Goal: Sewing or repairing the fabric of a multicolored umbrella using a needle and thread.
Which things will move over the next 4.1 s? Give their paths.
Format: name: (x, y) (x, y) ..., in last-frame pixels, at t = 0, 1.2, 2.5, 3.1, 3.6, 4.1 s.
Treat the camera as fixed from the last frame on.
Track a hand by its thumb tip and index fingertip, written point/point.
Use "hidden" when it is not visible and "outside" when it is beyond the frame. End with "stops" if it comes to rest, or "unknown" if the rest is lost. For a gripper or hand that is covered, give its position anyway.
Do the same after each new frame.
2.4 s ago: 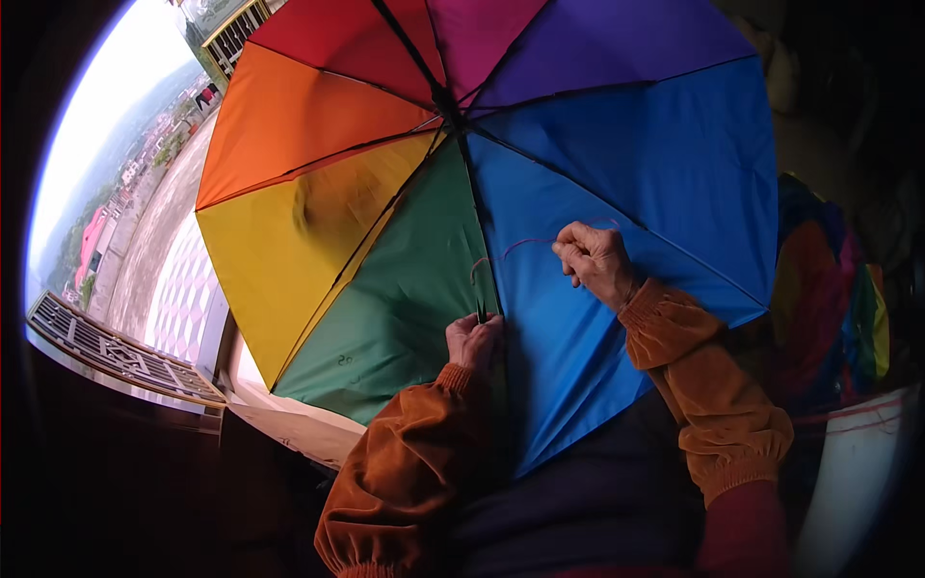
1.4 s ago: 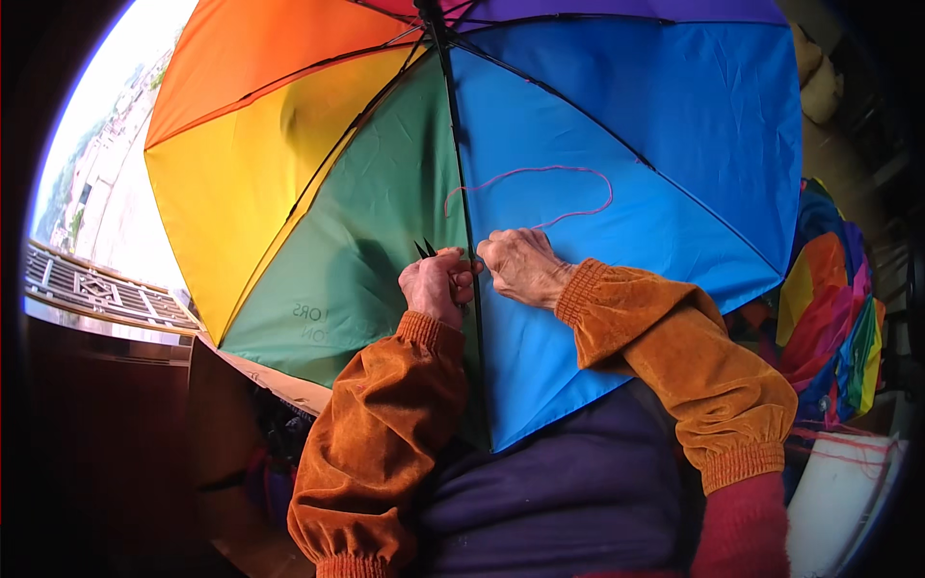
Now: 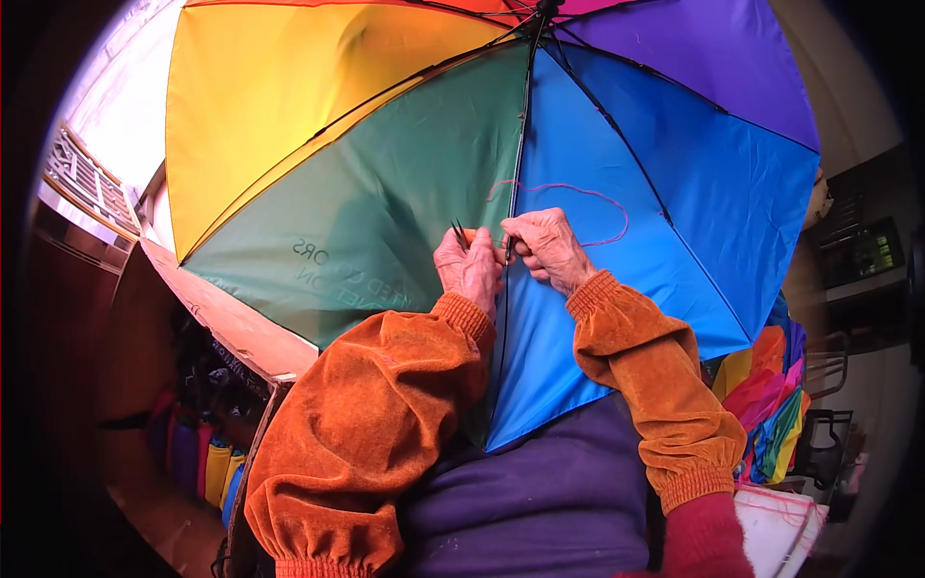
needle with pink thread: (507, 234) (792, 261) (508, 236) (510, 238) (508, 239) (509, 249)
right hand: (508, 221)/(520, 241) (806, 246)/(808, 248) (508, 221)/(520, 244) (510, 220)/(522, 251) (511, 222)/(524, 247) (523, 247)/(517, 244)

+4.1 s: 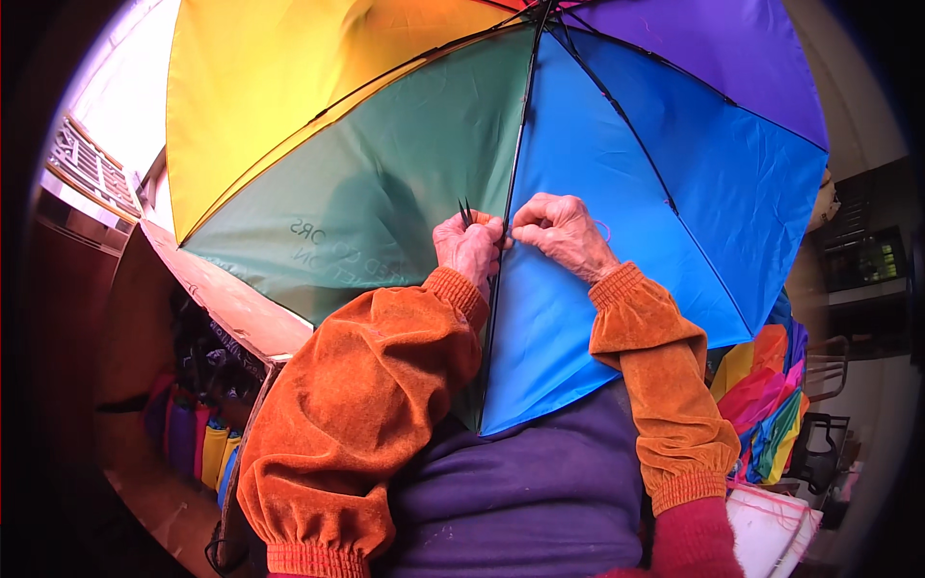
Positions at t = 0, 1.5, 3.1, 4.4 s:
needle with pink thread: (510, 233) (511, 226) (642, 74) (663, 147)
left hand: (499, 219)/(498, 225) (495, 210)/(498, 216) (516, 218)/(503, 214) (470, 197)/(466, 201)

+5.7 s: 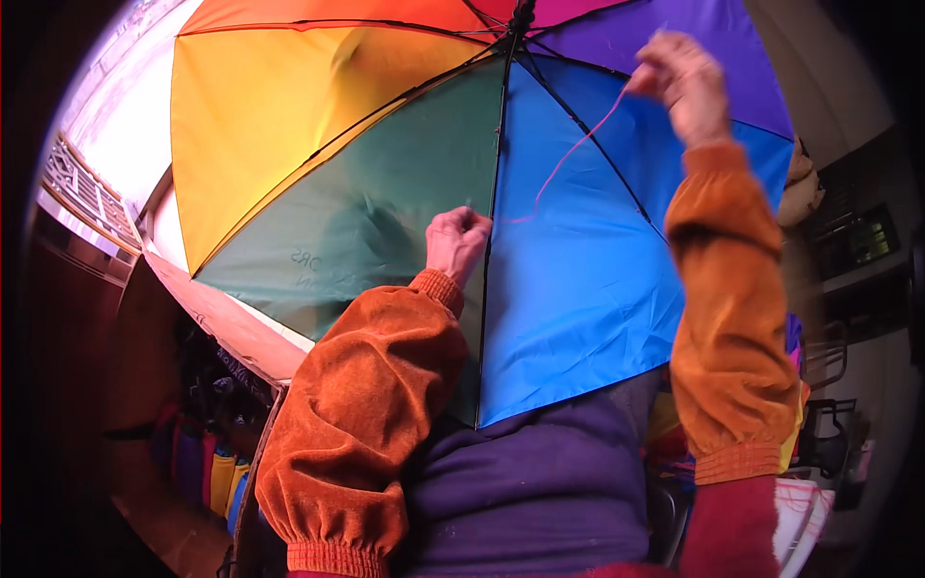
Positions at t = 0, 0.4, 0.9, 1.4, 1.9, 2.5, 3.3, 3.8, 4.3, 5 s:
open rainbow umbrella: (499, 127) (512, 125) (512, 125) (512, 125) (512, 125) (512, 125) (512, 125) (515, 73) (541, 100) (535, 115)
needle with pink thread: (624, 90) (491, 223) (550, 164) (583, 61) (534, 92) outside (495, 34) (502, 175) (620, 186) (509, 237)
small thread snips: (467, 217) (448, 209) (449, 212) (463, 219) (469, 235) (472, 244) (426, 197) (318, 176) (479, 248) (484, 229)
left hand: (485, 221)/(480, 230) (475, 205)/(469, 217) (469, 206)/(466, 217) (473, 233)/(470, 236) (476, 239)/(472, 240) (472, 249)/(460, 254) (457, 177)/(446, 193) (330, 196)/(315, 199) (503, 257)/(496, 266) (507, 239)/(498, 241)
right hand: (653, 42)/(649, 48) (484, 239)/(496, 241) (578, 127)/(573, 131) (631, 16)/(625, 15) outside unknown

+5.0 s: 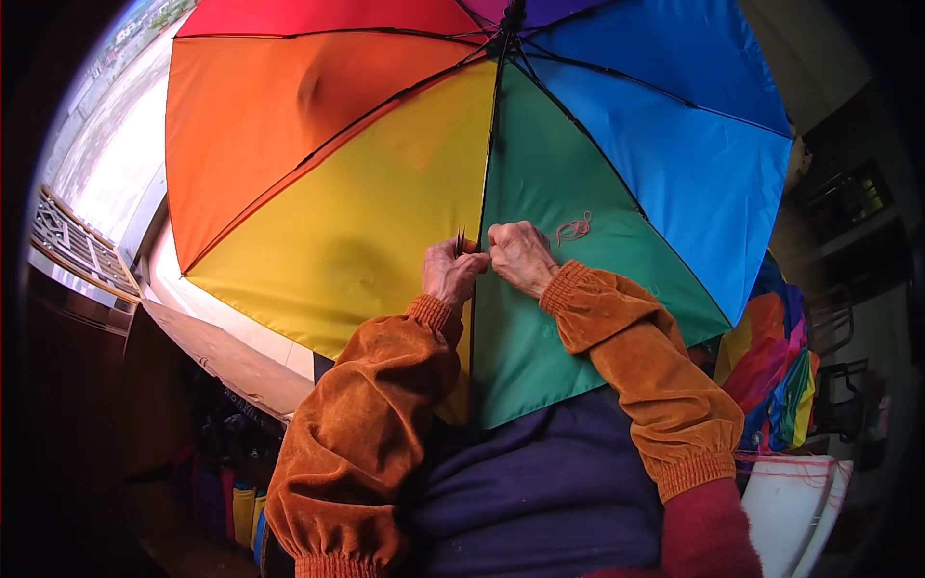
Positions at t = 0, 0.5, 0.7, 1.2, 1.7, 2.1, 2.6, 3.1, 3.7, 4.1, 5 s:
open rainbow umbrella: (494, 121) (516, 131) (510, 130) (464, 132) (467, 129) (463, 134) (455, 140) (475, 131) (475, 129) (485, 128) (494, 137)
needle with pink thread: (488, 249) (482, 258) (482, 249) (482, 246) (484, 243) (485, 249) (487, 249) (551, 221) (712, 213) (727, 210) (515, 238)
small thread snips: (461, 244) (440, 246) (444, 244) (437, 249) (447, 247) (447, 248) (452, 247) (452, 245) (461, 245) stops
left hand: (486, 252)/(478, 254) (467, 253)/(470, 252) (472, 243)/(475, 247) (458, 236)/(455, 243) (473, 237)/(470, 243) (469, 236)/(466, 243) (478, 243)/(476, 245) (475, 243)/(474, 251) (485, 258)/(480, 260) (487, 257)/(481, 258) (490, 259)/(486, 264)
right hand: (500, 248)/(502, 248) (499, 261)/(499, 263) (492, 254)/(487, 253) (478, 229)/(486, 248) (483, 227)/(493, 250) (483, 235)/(496, 254) (495, 240)/(496, 252) (561, 221)/(559, 225) (742, 198)/(738, 197) (751, 188)/(749, 191) (519, 232)/(518, 236)

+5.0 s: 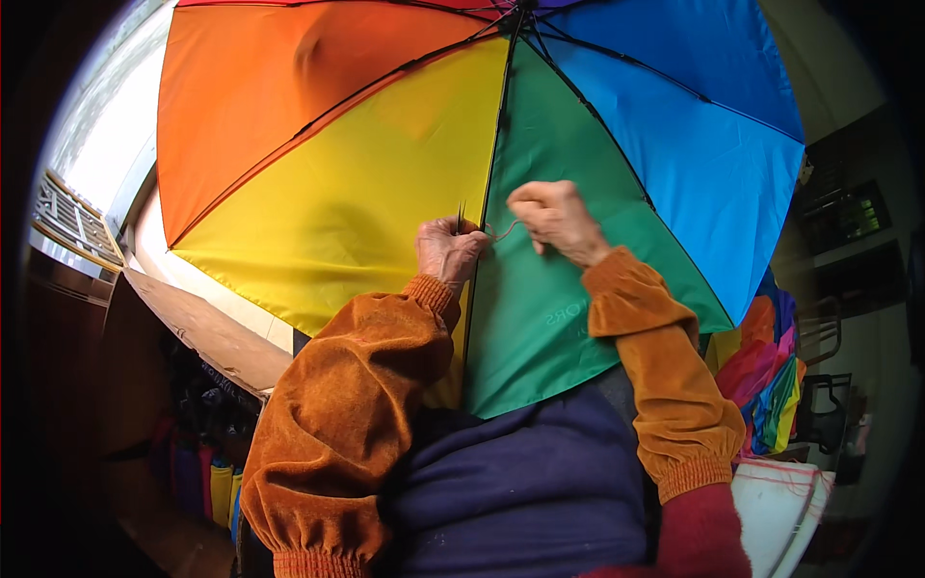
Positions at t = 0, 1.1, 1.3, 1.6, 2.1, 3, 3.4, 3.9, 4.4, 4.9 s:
needle with pink thread: (512, 217) (510, 218) (508, 220) (503, 219) (676, 186) (495, 237) (486, 245) (485, 245) (484, 231) (481, 226)
small thread snips: (460, 221) (450, 223) (455, 225) (469, 231) (450, 225) (444, 226) (443, 226) (441, 226) (442, 224) (435, 229)
left hand: (483, 237)/(479, 242) (479, 237)/(472, 238) (483, 233)/(479, 231) (493, 232)/(491, 235) (479, 246)/(471, 240) (465, 233)/(467, 240) (464, 235)/(464, 242) (461, 234)/(463, 238) (469, 221)/(468, 233) (457, 220)/(458, 227)
right hand: (517, 210)/(515, 215) (521, 216)/(524, 223) (517, 219)/(518, 226) (510, 219)/(511, 225) (703, 164)/(691, 149) (500, 225)/(509, 228) (499, 243)/(500, 245) (497, 243)/(496, 244) (491, 233)/(482, 234) (482, 209)/(492, 234)

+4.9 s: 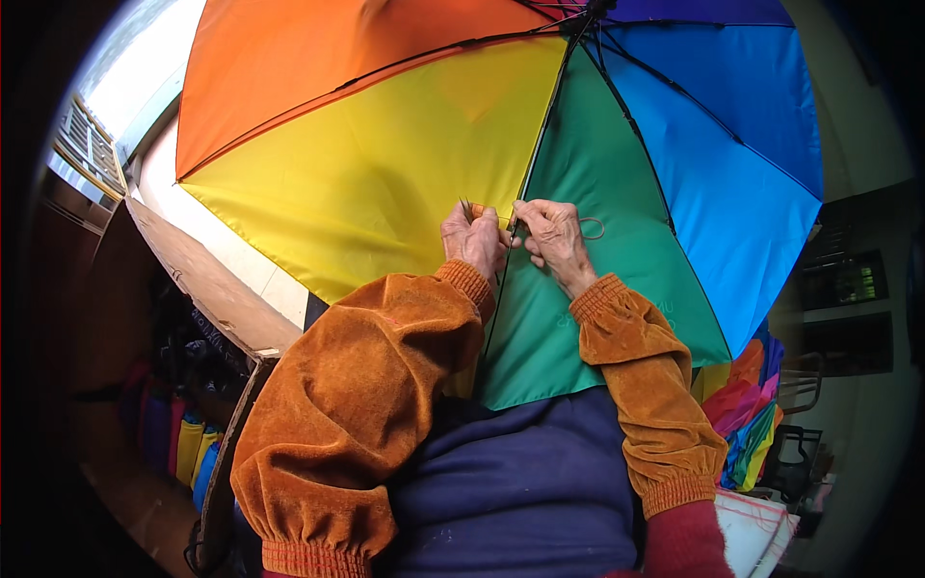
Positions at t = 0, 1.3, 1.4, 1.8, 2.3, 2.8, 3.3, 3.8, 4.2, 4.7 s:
needle with pink thread: (515, 220) (517, 225) (516, 225) (534, 232) (519, 234) (516, 222) (581, 238) (501, 200) (537, 148) (766, 94)
small thread snips: (467, 212) (479, 212) (479, 211) (474, 211) (473, 211) (473, 206) (467, 203) (472, 205) (477, 213) (498, 212)
left hand: (491, 209)/(490, 215) (509, 218)/(505, 222) (508, 217)/(507, 222) (496, 216)/(500, 223) (493, 218)/(499, 223) (507, 207)/(501, 211) (484, 198)/(484, 204) (488, 196)/(483, 206) (515, 227)/(497, 225) (505, 214)/(502, 216)
right hand: (519, 202)/(523, 229) (526, 225)/(525, 232) (527, 231)/(528, 229) (542, 240)/(542, 236) (529, 236)/(532, 237) (526, 227)/(522, 224) (596, 241)/(595, 239) (500, 209)/(504, 209) (551, 137)/(545, 146) (821, 37)/(822, 52)

